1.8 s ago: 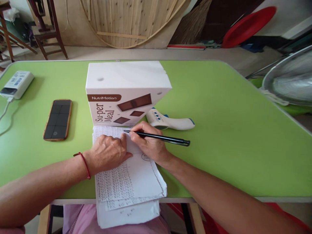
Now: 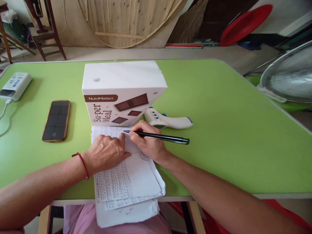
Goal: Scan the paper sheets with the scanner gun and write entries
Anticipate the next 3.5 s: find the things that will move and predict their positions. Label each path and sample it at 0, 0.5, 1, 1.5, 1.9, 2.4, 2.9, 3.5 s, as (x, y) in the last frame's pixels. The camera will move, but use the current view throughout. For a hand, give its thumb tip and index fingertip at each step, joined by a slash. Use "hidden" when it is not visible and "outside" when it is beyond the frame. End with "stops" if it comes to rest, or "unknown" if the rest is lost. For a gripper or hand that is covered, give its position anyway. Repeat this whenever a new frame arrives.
black pen: (157, 136) (158, 135) (160, 135) (157, 135) (160, 135) (162, 151) (132, 146) (119, 144)
left hand: (128, 153)/(119, 139) (128, 153)/(118, 138) (128, 154)/(118, 138) (128, 153)/(119, 137) (128, 153)/(118, 139) (125, 150)/(120, 136) (116, 123)/(113, 128) (114, 117)/(106, 100)
right hand: (131, 131)/(135, 136) (133, 129)/(136, 135) (135, 130)/(136, 135) (132, 130)/(134, 135) (134, 129)/(136, 134) (147, 129)/(140, 131) (146, 132)/(139, 134) (129, 146)/(124, 139)

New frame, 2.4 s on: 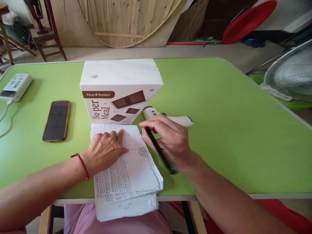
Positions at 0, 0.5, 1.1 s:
black pen: (160, 150) (131, 145) (118, 143)
left hand: (125, 150)/(119, 135) (114, 123)/(112, 127) (113, 116)/(105, 100)
right hand: (145, 128)/(138, 130) (145, 131)/(138, 133) (129, 146)/(123, 139)

